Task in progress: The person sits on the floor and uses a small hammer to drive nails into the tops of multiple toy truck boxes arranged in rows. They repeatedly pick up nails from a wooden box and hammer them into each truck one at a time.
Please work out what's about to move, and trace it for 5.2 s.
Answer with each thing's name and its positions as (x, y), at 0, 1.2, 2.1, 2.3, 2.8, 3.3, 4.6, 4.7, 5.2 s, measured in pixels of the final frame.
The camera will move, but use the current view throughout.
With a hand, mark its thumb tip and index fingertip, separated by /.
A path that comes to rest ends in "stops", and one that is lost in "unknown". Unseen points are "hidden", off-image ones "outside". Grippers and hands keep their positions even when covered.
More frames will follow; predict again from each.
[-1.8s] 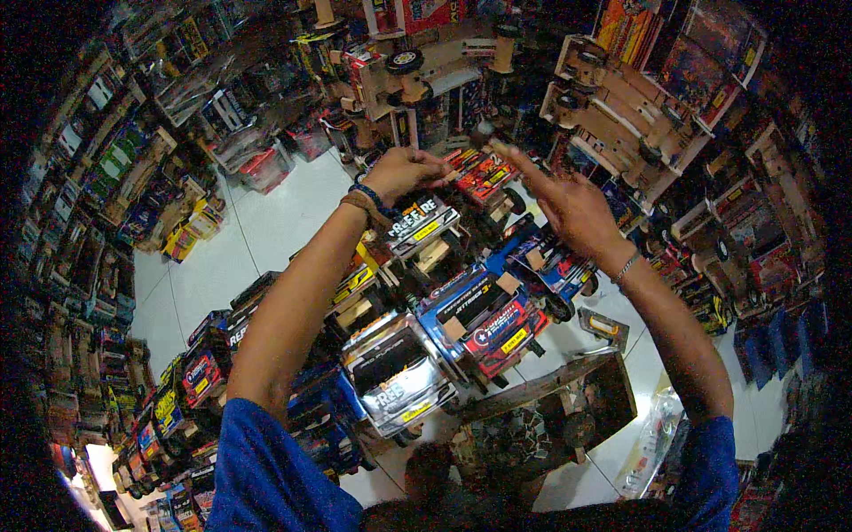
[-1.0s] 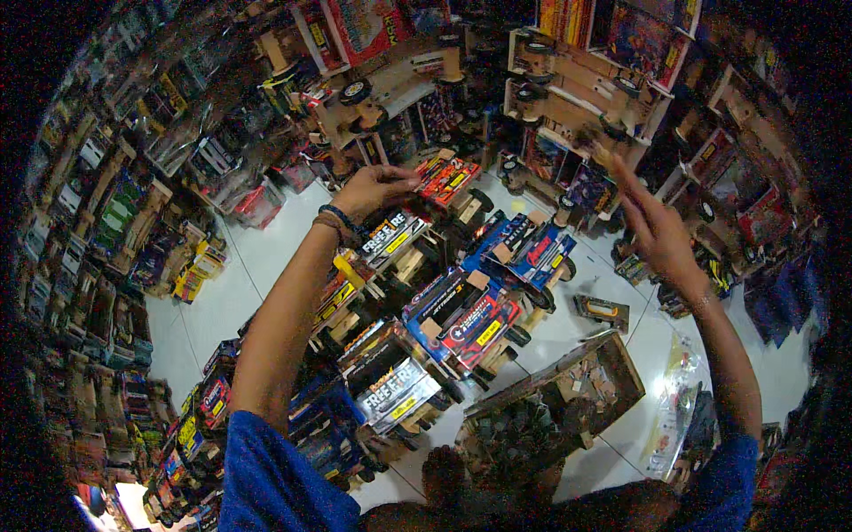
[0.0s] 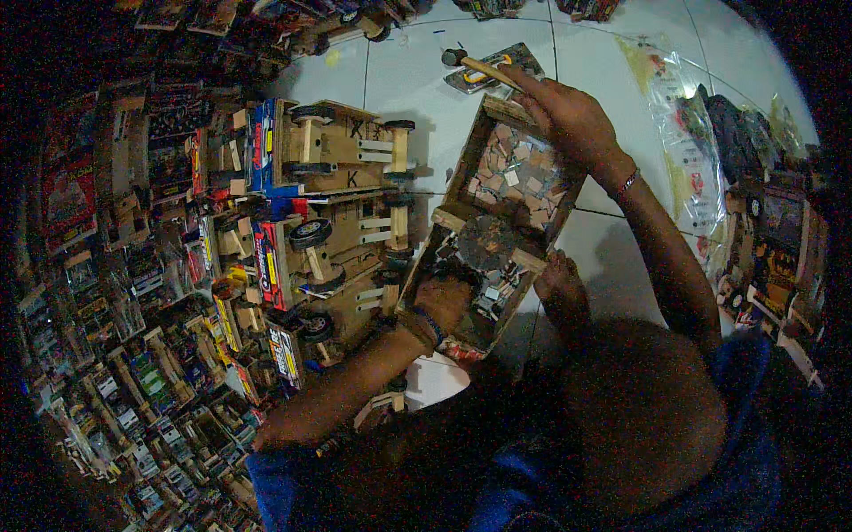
small wooden-handled hammer: (495, 74) (495, 75) (481, 34) (376, 13) (214, 146) (203, 178) (198, 219) (167, 218) (110, 148)
small tan square tab: hidden hidden (247, 344) (203, 299) (198, 214) (202, 212) (202, 220) (203, 213) hidden
left hand: (457, 303)/(460, 297) (467, 309)/(473, 298) (248, 334)/(255, 318) (203, 294)/(212, 278) (197, 206)/(210, 201) (200, 201)/(214, 197) (201, 206)/(211, 200) stops
right hand: (527, 103)/(509, 68) (525, 107)/(510, 72) (511, 59)/(486, 27) (421, 30)/outside (240, 156)/(219, 134) (221, 187)/(209, 161) (233, 197)/(189, 214) (210, 198)/(158, 218) (138, 156)/(97, 137)

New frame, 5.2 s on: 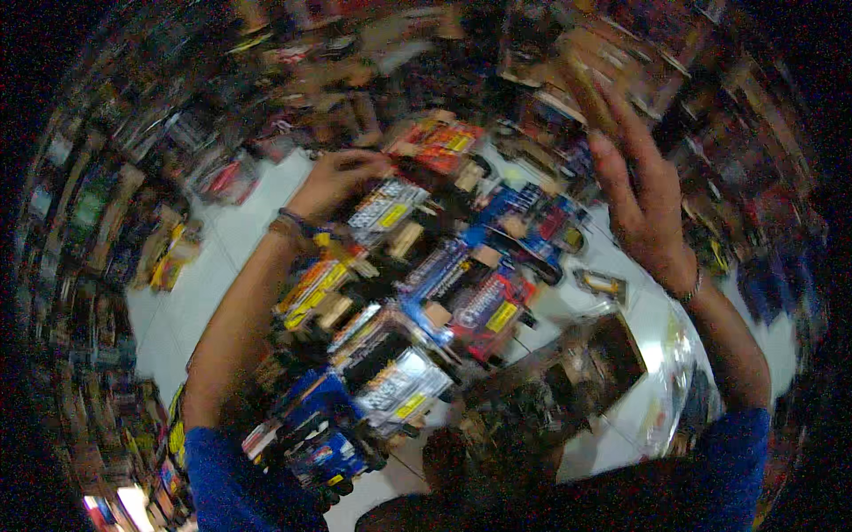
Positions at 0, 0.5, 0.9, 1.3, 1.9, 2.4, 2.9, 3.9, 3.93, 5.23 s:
small wooden-handled hammer: (588, 100) (650, 349) (628, 367) (635, 372) (637, 371) (642, 371) (674, 366) (706, 314) (706, 301) (399, 191)
small tan square tab: hidden hidden hidden hidden (612, 352) (619, 359) (619, 322) (345, 210) stops
left hand: (384, 169)/(385, 167) (582, 287)/(578, 272) (578, 352)/(578, 346) (571, 350)/(565, 348) (608, 361)/(606, 348) (621, 361)/(617, 353) (621, 324)/(616, 312) (336, 205)/(342, 204) stops
right hand: (591, 145)/(599, 81) (644, 348)/(649, 310) (614, 357)/(628, 328) (619, 357)/(634, 330) (624, 357)/(635, 334) (625, 355)/(617, 356) (673, 321)/(656, 320) (695, 347)/(689, 326) (693, 340)/(687, 319) (455, 224)/(417, 182)

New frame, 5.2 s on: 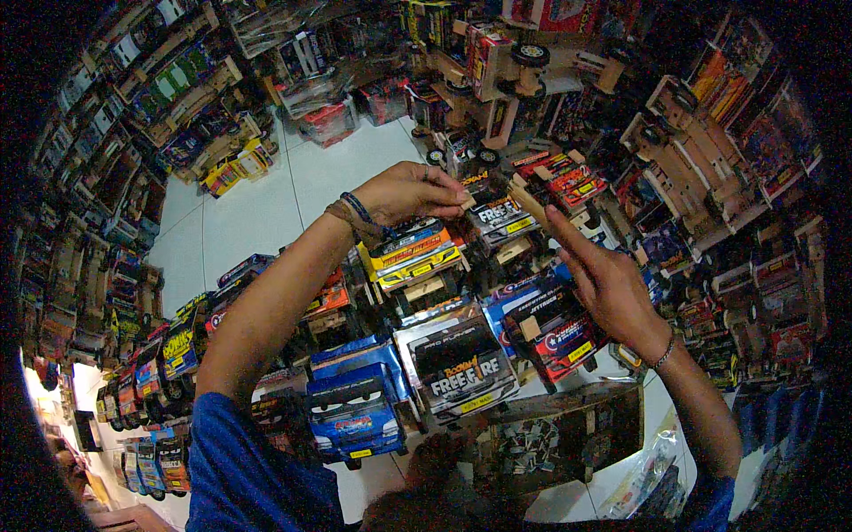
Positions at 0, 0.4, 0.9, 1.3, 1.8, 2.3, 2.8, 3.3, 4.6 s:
small wooden-handled hammer: (535, 210) (528, 210) (533, 202) (531, 203) (714, 258) (667, 388) (635, 387) (631, 389) (662, 373)
small tan square tab: hidden hidden hidden hidden hidden hidden hidden (546, 472) (494, 343)
left hand: (456, 193)/(459, 195) (455, 191)/(461, 195) (454, 192)/(460, 194) (455, 192)/(460, 194) (474, 171)/(465, 162) (485, 482)/(489, 475) (475, 436)/(478, 430) (551, 458)/(546, 455) (494, 335)/(494, 330)
right hand: (569, 260)/(556, 211) (568, 261)/(551, 210) (577, 260)/(551, 211) (575, 263)/(549, 212) (706, 284)/(728, 238) (662, 405)/(666, 410) (631, 407)/(641, 405) (628, 409)/(639, 406) (655, 401)/(669, 400)

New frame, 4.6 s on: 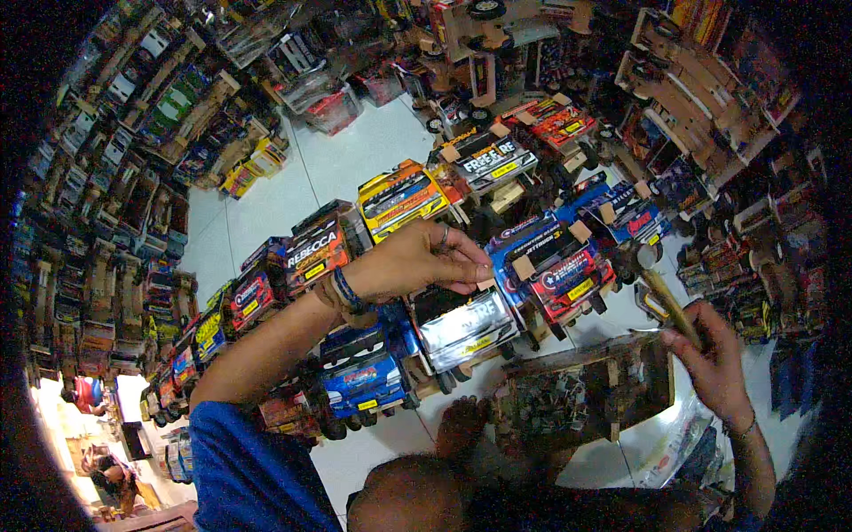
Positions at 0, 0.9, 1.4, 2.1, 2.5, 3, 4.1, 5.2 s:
small wooden-handled hammer: (672, 306) (535, 300) (529, 305) (548, 310) (553, 313) (533, 313) (675, 401) (660, 339)
left hand: (483, 272)/(486, 270) (480, 274)/(485, 272) (472, 274)/(487, 268) (477, 273)/(487, 269) (484, 272)/(488, 268) (478, 273)/(486, 268) (536, 286)/(537, 268) (617, 375)/(613, 340)
right hand: (667, 337)/(683, 337) (577, 361)/(558, 304) (577, 371)/(556, 318) (573, 390)/(548, 329) (575, 389)/(551, 336) (576, 387)/(539, 338) (630, 390)/(637, 385) (635, 363)/(625, 354)

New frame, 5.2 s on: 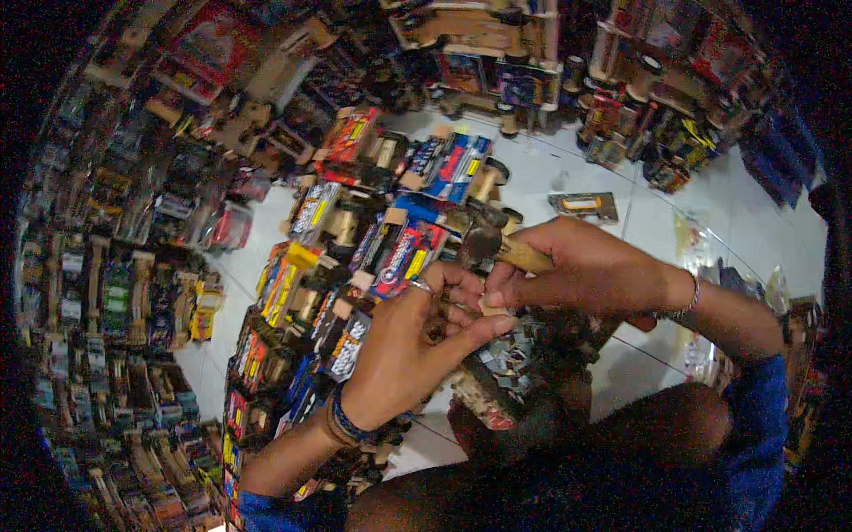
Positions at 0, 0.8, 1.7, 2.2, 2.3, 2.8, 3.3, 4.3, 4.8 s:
small wooden-handled hammer: (530, 258) (568, 308) (595, 263) (476, 284) (442, 298) (388, 330) (405, 339) (386, 301) (564, 153)
small tan square tab: (494, 307) (325, 358) (330, 357) (331, 355) (330, 355) (332, 356) (332, 354) (324, 355) (315, 359)
left hand: (499, 323)/(476, 292) (319, 366)/(318, 342) (318, 362)/(328, 346) (320, 363)/(329, 345) (320, 362)/(329, 345) (320, 361)/(330, 347) (319, 362)/(329, 346) (315, 360)/(320, 344) (469, 428)/(477, 411)
right hand: (504, 302)/(504, 295) (532, 305)/(538, 311) (607, 303)/(595, 297) (491, 330)/(473, 280) (464, 336)/(438, 287) (460, 346)/(382, 328) (480, 339)/(405, 347) (478, 321)/(406, 301) (574, 181)/(566, 125)

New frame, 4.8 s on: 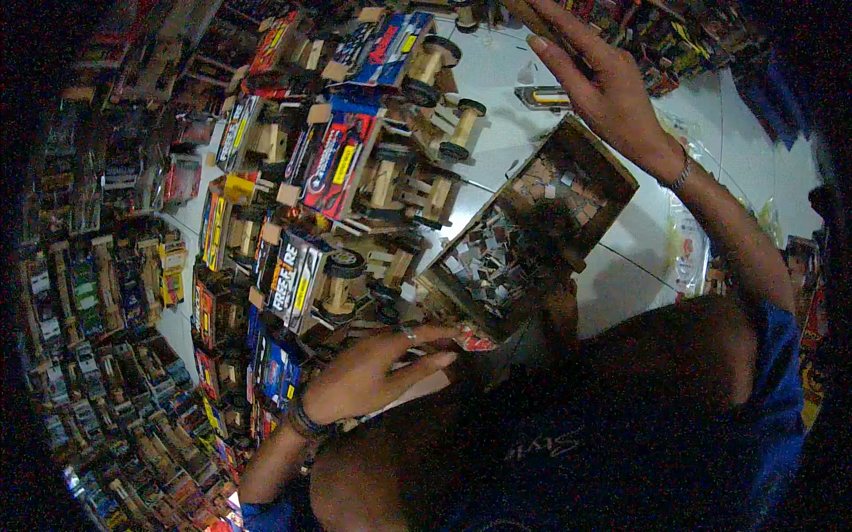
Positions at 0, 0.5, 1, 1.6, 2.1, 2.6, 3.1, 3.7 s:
small wooden-handled hammer: (530, 19) (534, 64) (519, 73) (521, 91) (524, 95) (526, 95) (560, 24) outside
small tan square tab: hidden hidden hidden hidden hidden hidden (420, 345) (197, 205)
left hand: (439, 359)/(447, 336) (466, 295)/(463, 290) (481, 282)/(484, 281) (501, 292)/(514, 287) (489, 295)/(494, 290) (499, 297)/(509, 286) (416, 360)/(419, 335) (195, 221)/(195, 207)
right hand: (546, 50)/outside (551, 85)/(535, 44) (539, 97)/(520, 60) (543, 112)/(522, 78) (546, 116)/(524, 83) (549, 119)/(527, 83) (571, 44)/(555, 6) (536, 21)/outside

